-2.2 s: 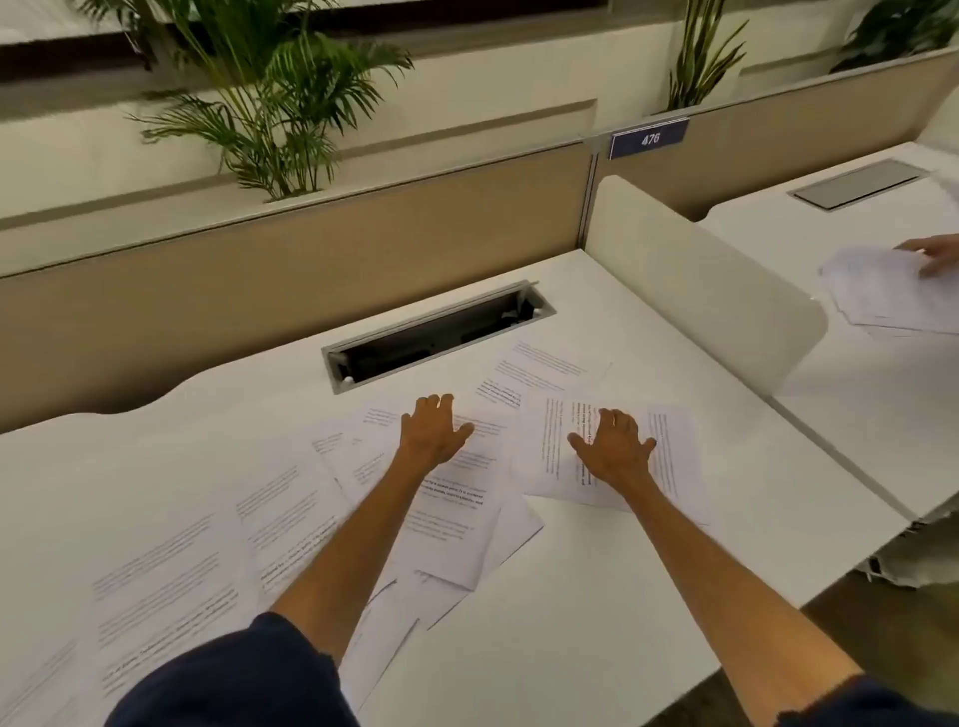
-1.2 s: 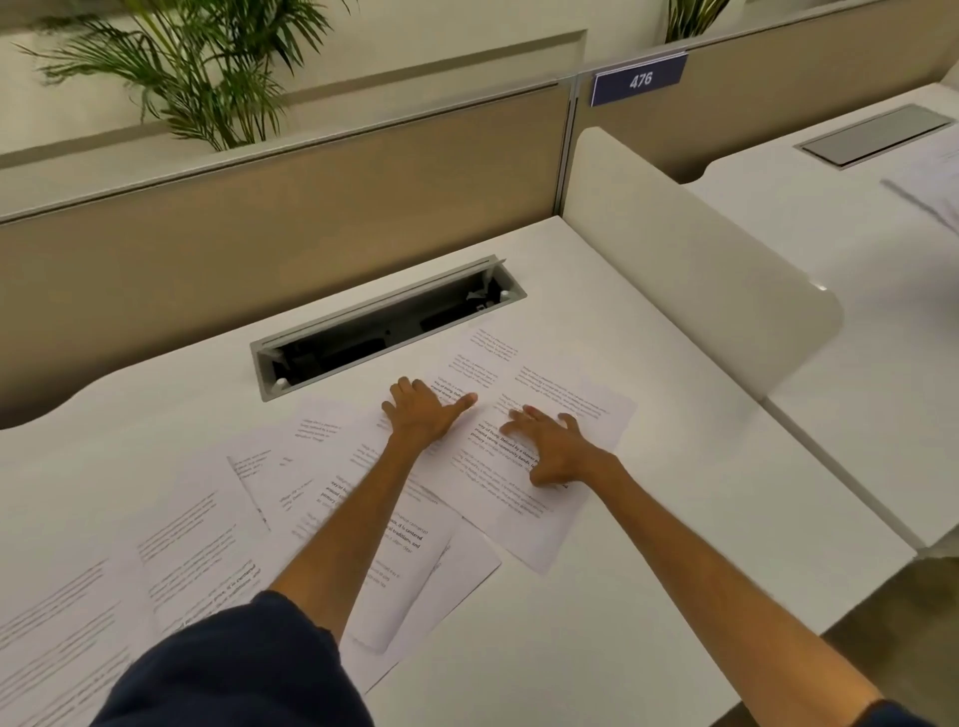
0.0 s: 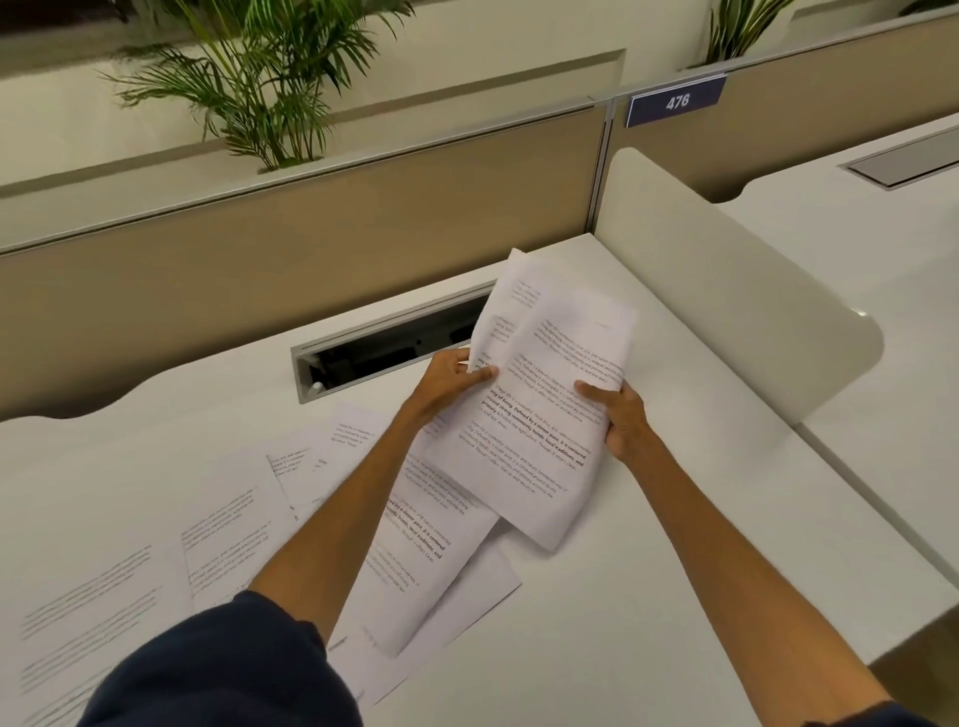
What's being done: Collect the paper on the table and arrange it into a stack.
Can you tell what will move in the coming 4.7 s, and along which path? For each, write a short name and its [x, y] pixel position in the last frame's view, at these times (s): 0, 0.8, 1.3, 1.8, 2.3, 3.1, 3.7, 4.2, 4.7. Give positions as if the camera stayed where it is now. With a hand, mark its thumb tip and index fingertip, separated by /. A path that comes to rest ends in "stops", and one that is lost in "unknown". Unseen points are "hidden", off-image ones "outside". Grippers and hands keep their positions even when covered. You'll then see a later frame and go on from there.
stack of printed paper: [536, 412] [566, 324] [558, 365] [471, 354] [281, 462] [214, 552] [213, 598] [236, 606] [240, 617]
printed paper sheet: [420, 540] [420, 540] [420, 540] [420, 540] [413, 549] [443, 584] [393, 596] [375, 608] [301, 564]
left hand: [498, 371]/[494, 363] [518, 315]/[513, 311] [520, 351]/[505, 332] [432, 363]/[425, 350] [240, 451]/[230, 437] [168, 542]/[167, 523] [163, 590]/[167, 564] [190, 595]/[193, 570] [193, 611]/[193, 584]
right hand: [573, 391]/[581, 374] [615, 341]/[619, 308] [586, 375]/[594, 354] [535, 391]/[553, 371] [460, 507]/[514, 455] [469, 457]/[456, 444] [414, 483]/[492, 436] [388, 526]/[436, 500] [344, 457]/[381, 437]

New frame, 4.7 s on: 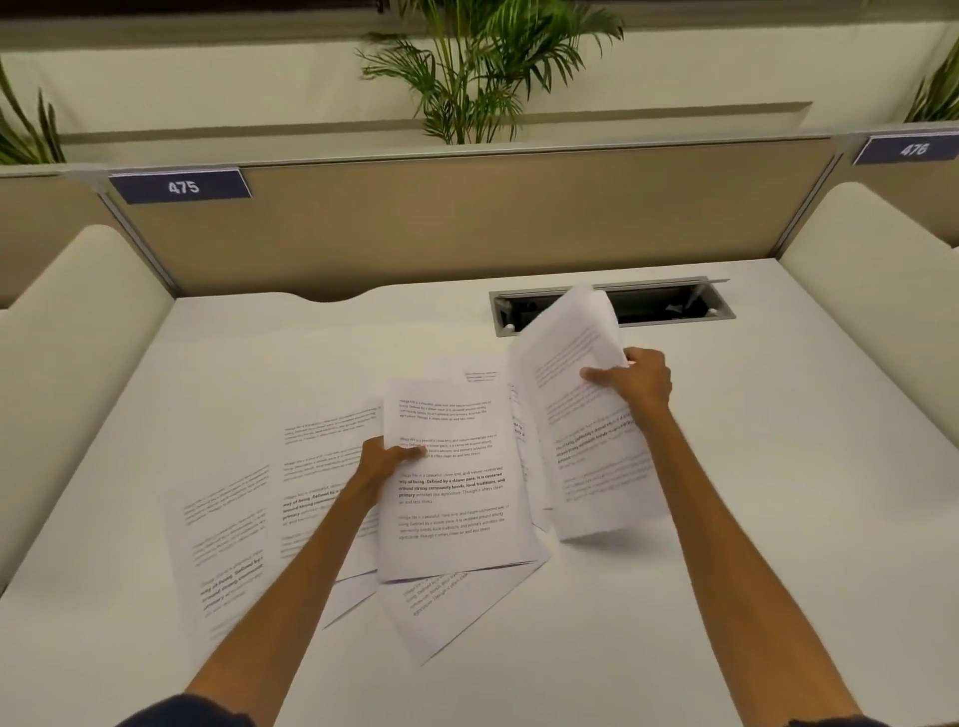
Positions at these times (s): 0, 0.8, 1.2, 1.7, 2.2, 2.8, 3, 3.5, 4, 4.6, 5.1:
stack of printed paper: [453, 477] [458, 471] [453, 359] [447, 389] [344, 447] [380, 475] [385, 478] [401, 479] [423, 487] [436, 526] [413, 443]
pair of printed paper sheets: hidden [526, 459] [526, 459] [526, 459] [525, 435] [509, 429] [507, 421] [502, 401] [496, 260] [414, 469] [380, 443]
left hand: [427, 457]/[418, 442] [432, 440]/[421, 428] [409, 350]/[403, 334] [417, 390]/[406, 371] [320, 434]/[300, 419] [352, 465]/[336, 446] [356, 467]/[340, 448] [371, 465]/[357, 446] [392, 468]/[379, 452] [369, 447]/[365, 455] [380, 444]/[372, 425]
right hand: [584, 369]/[609, 365] [509, 427]/[528, 415] [491, 359]/[496, 341] [477, 393]/[482, 379] [482, 466]/[565, 430] [509, 470]/[555, 430] [522, 452]/[559, 420] [567, 392]/[566, 408] [590, 308]/[583, 311] [501, 442]/[511, 436] [466, 439]/[477, 411]

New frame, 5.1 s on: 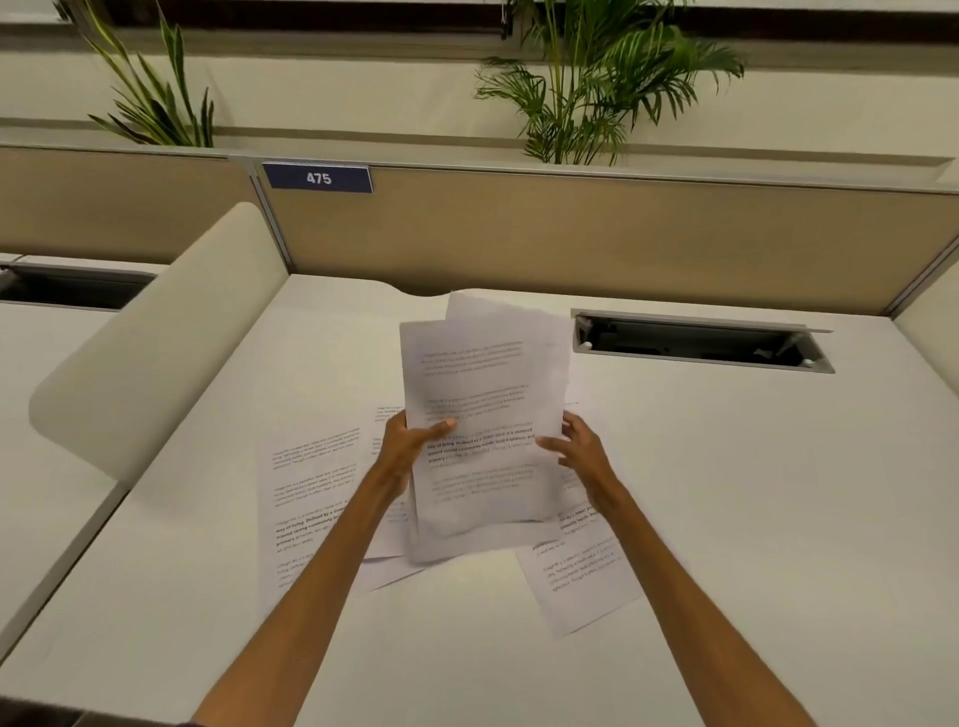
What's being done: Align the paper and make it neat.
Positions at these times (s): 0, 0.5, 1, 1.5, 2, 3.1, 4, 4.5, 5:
stack of printed paper: [485, 435] [491, 399] [490, 400] [426, 442] [440, 480] [452, 489] [449, 369] [446, 398] [413, 398]
printed paper sheet: [581, 547] [581, 547] [581, 547] [564, 492] [559, 473] [455, 471] [436, 269] hidden hidden
left hand: [458, 429]/[450, 411] [457, 364]/[446, 344] [460, 385]/[451, 362] [400, 425]/[393, 415] [411, 462]/[403, 450] [428, 469]/[414, 455] [404, 373]/[400, 351] [417, 383]/[405, 360] [382, 398]/[372, 387]
right hand: [536, 441]/[549, 417] [525, 398]/[535, 371] [522, 396]/[531, 383] [559, 479]/[626, 446] [566, 453]/[591, 444] [515, 444]/[525, 445] [485, 385]/[485, 347] [469, 412]/[477, 388] [458, 421]/[470, 402]

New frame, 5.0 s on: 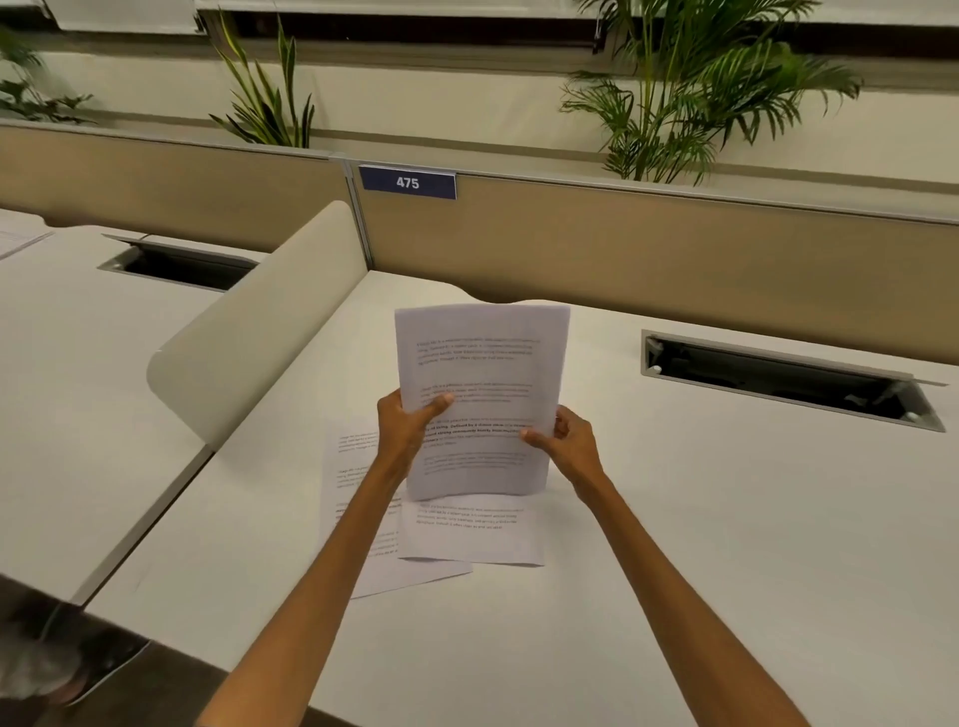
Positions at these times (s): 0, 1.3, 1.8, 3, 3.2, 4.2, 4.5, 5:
stack of printed paper: [479, 402] [428, 438] [408, 441] [471, 524] [470, 533] [503, 460] [541, 364] [523, 410]
printed paper sheet: [472, 525] [569, 464] [552, 461] [592, 326] [573, 393] [526, 412] hidden hidden
printed paper sheet: [372, 507] [510, 508] [494, 517] [541, 449] [488, 434] [485, 539] hidden hidden
left hand: [450, 399]/[442, 387] [408, 431]/[398, 415] [386, 435]/[375, 421] [437, 487]/[431, 488] [403, 452]/[431, 478] [469, 434]/[461, 419] [476, 370]/[470, 356] [496, 404]/[480, 378]
right hand: [520, 431]/[533, 413] [571, 503]/[620, 447] [536, 499]/[608, 458] [581, 364]/[577, 346] [556, 435]/[568, 416] [556, 452]/[570, 433] [561, 419]/[570, 361] [545, 434]/[556, 408]

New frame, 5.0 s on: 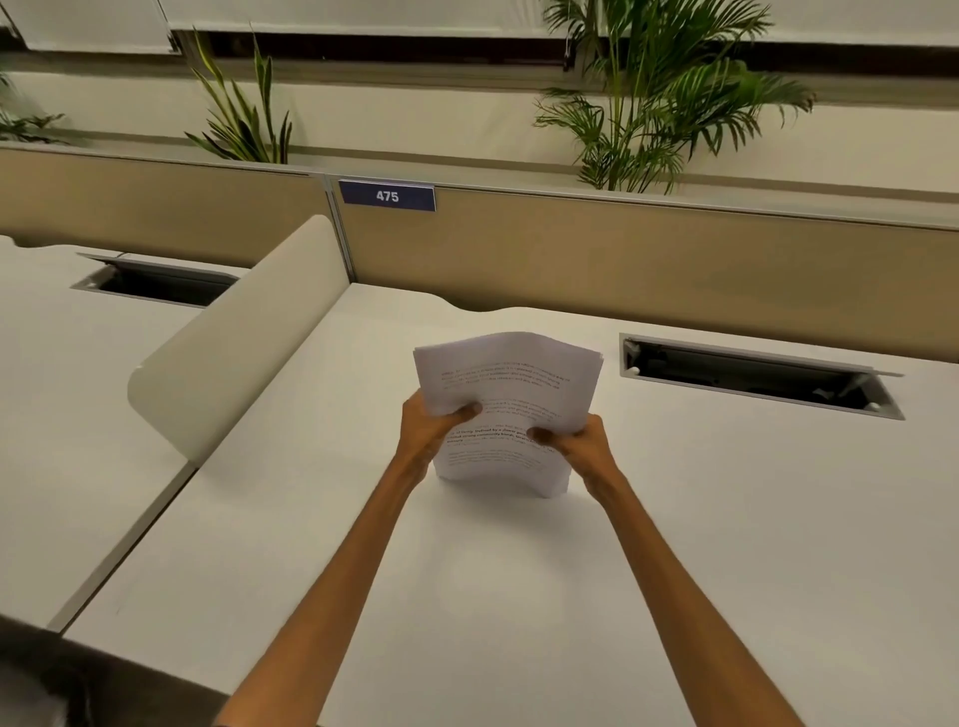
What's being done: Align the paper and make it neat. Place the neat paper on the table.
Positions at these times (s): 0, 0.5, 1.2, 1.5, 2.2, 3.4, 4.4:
stack of printed paper: [506, 412] [512, 418] [503, 393] [535, 422] [566, 434] [583, 462] [582, 442]
left hand: [480, 406]/[464, 383] [485, 421]/[477, 405] [490, 415]/[479, 394] [451, 432]/[445, 415] [503, 434]/[492, 416] [506, 438]/[518, 428] [539, 414]/[539, 404]
right hand: [529, 435]/[538, 408] [529, 466]/[539, 441] [552, 434]/[557, 408] [586, 444]/[592, 420] [612, 461]/[629, 439] [615, 464]/[623, 437] [610, 461]/[618, 433]

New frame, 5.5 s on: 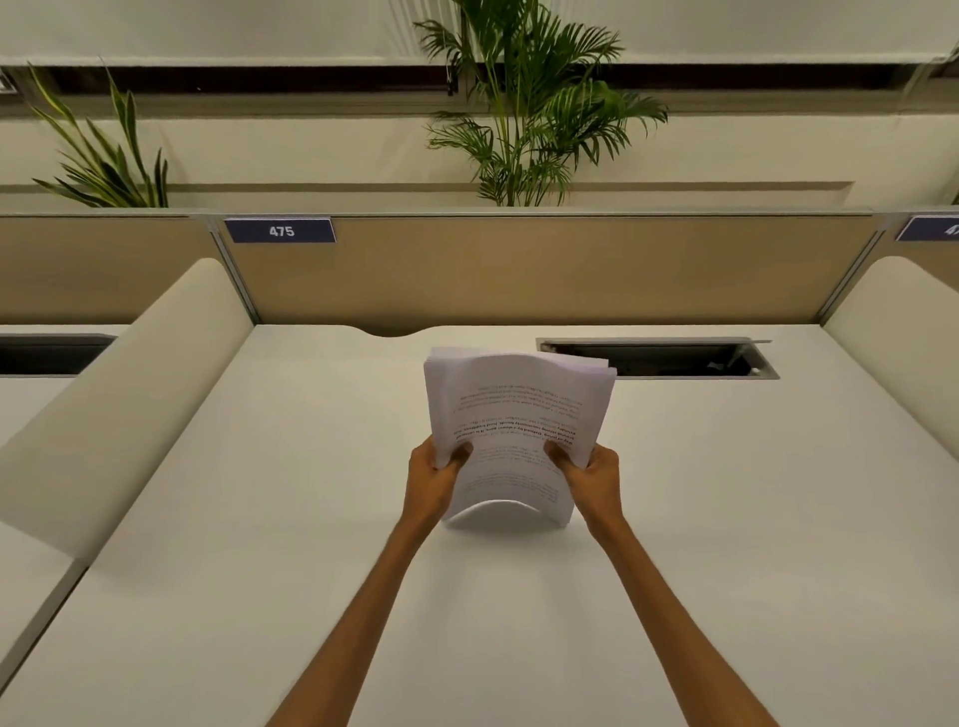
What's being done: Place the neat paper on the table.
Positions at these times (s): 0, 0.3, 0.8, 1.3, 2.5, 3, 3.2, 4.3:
stack of printed paper: [514, 435] [509, 438] [494, 426] [516, 458] [516, 463] [508, 464] [508, 440] [509, 446]
left hand: [470, 440]/[469, 430] [467, 452]/[466, 443] [484, 462]/[471, 445] [433, 471]/[425, 442] [451, 461]/[440, 443] [442, 476]/[435, 466] [446, 479]/[440, 466] [466, 462]/[462, 442]
right hand: [548, 442]/[550, 433] [542, 459]/[546, 449] [524, 469]/[529, 444] [573, 467]/[576, 441] [567, 498]/[580, 474] [572, 491]/[583, 478] [593, 465]/[588, 451] [538, 475]/[545, 459]

